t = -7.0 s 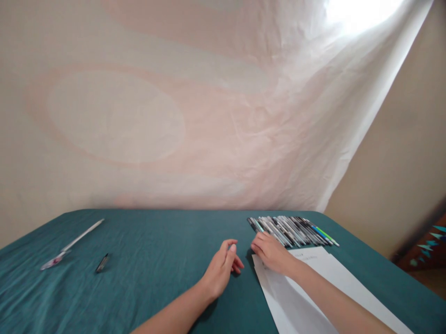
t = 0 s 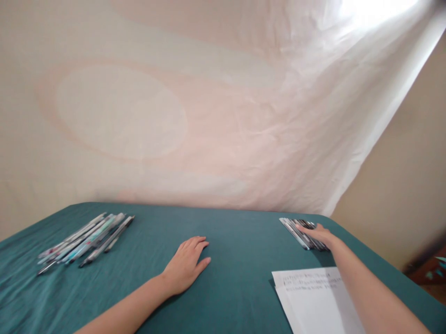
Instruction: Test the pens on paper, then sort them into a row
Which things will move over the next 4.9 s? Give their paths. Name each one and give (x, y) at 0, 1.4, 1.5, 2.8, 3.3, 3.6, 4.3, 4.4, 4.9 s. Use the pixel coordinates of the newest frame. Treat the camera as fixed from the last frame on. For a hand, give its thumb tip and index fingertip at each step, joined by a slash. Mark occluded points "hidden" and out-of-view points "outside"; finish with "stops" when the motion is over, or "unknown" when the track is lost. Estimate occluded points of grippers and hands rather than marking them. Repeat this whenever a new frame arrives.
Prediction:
bunch of black, green and blue pens: hidden (204, 254) (193, 256) (108, 239) stops
left hand: (208, 259)/(211, 245) (202, 236)/(210, 237) (198, 234)/(205, 237) (144, 226)/(127, 217) (161, 246)/(153, 225) (207, 286)/(205, 257) (211, 279)/(212, 256) (211, 280)/(211, 256) (183, 251)/(185, 243)

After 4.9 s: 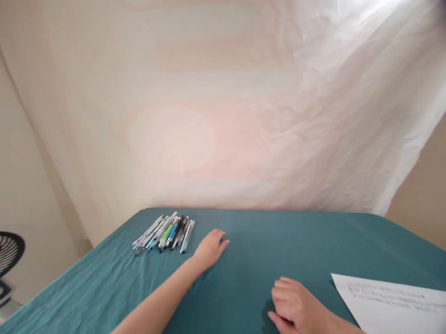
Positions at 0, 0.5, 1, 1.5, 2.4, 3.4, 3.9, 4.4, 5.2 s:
clear gray pen: (184, 235) (204, 237) (226, 240) (275, 255) (272, 256) (269, 254) (271, 256) (275, 255) (276, 256)
small clear pen cap: hidden hidden (234, 220) (278, 231) hidden hidden hidden (299, 217) (302, 223)
left hand: (227, 241)/(227, 236) (198, 228)/(198, 223) (230, 228)/(232, 228) (278, 239)/(278, 240) (272, 232)/(275, 238) (273, 231)/(274, 238) (274, 231)/(276, 239) (274, 239)/(278, 238) (276, 240)/(279, 237)
right hand: (275, 313)/(286, 329) (272, 305)/(288, 314) (273, 303)/(288, 312) (280, 230)/(278, 237) (271, 229)/(268, 237) (273, 229)/(270, 236) (273, 227)/(270, 235) (297, 218)/(295, 222) (305, 223)/(309, 231)

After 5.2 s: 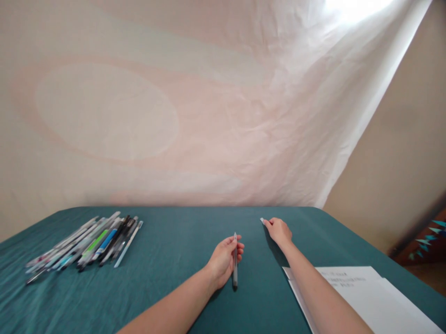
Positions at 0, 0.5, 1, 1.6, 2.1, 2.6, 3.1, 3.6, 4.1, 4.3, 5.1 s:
clear gray pen: (235, 262) (236, 262) (242, 255) (225, 231) (222, 230) (221, 230) stops
left hand: (237, 240)/(240, 237) (238, 240)/(241, 238) (236, 236)/(238, 235) (216, 228)/(217, 228) (223, 228)/(223, 228) (222, 228)/(222, 228) (223, 228)/(223, 229) (222, 228)/(222, 229) (222, 228)/(222, 229) (222, 228)/(222, 229) (217, 228)/(219, 229)
right hand: (265, 220)/(269, 227) (265, 219)/(269, 227) (254, 221)/(255, 227) (240, 228)/(242, 242) (240, 226)/(241, 239) (240, 229)/(240, 240) (240, 232)/(240, 239) (241, 229)/(240, 242) (239, 233)/(239, 241) (241, 229)/(239, 241) (240, 235)/(240, 237)

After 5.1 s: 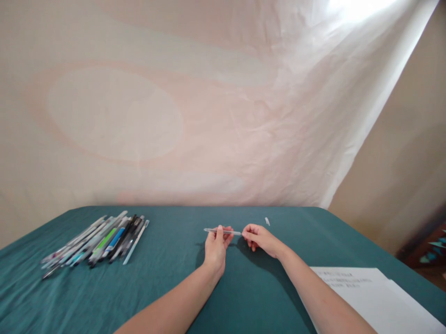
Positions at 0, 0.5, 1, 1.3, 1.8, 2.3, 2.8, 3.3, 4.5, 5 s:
thin ink refill: hidden hidden (247, 242) (266, 242) (284, 232) (276, 232) (276, 236) stops
right hand: (244, 234)/(244, 236) (243, 236)/(241, 237) (256, 247)/(257, 248) (290, 251)/(289, 252) (297, 244)/(301, 245) (285, 249)/(289, 250) (280, 235)/(282, 238) (269, 224)/(275, 230) (266, 216)/(270, 220) (275, 218)/(269, 214)

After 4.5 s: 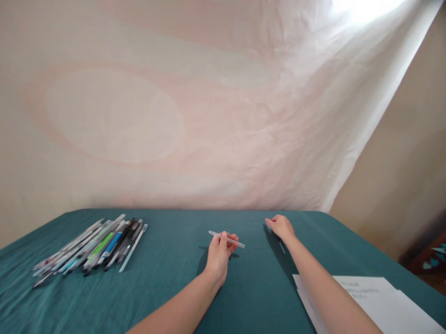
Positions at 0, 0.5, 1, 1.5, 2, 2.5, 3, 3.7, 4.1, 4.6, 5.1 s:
clear gray pen: (226, 239) (226, 240) (226, 239) (229, 240) (233, 239) (278, 231) (280, 236) stops
pale blue pen: (134, 248) (134, 248) (134, 248) (134, 248) (134, 248) (134, 248) (134, 248) (134, 248) (154, 249) (184, 250) (217, 252)
left hand: (226, 232)/(229, 234) (226, 233)/(229, 236) (227, 233)/(230, 236) (229, 232)/(233, 236) (238, 236)/(241, 237) (235, 233)/(237, 236) (234, 234)/(236, 237) (224, 243)/(221, 242) (156, 228)/(158, 227) (152, 229)/(154, 226) (230, 234)/(230, 238)
right hand: (268, 220)/(271, 225) (277, 223)/(271, 218) (270, 229)/(271, 230) (269, 226)/(270, 228) (243, 247)/(244, 250) (279, 234)/(280, 238) (280, 235)/(281, 237) (279, 232)/(281, 231) (260, 237)/(259, 233) (246, 249)/(241, 249) (245, 242)/(241, 249)

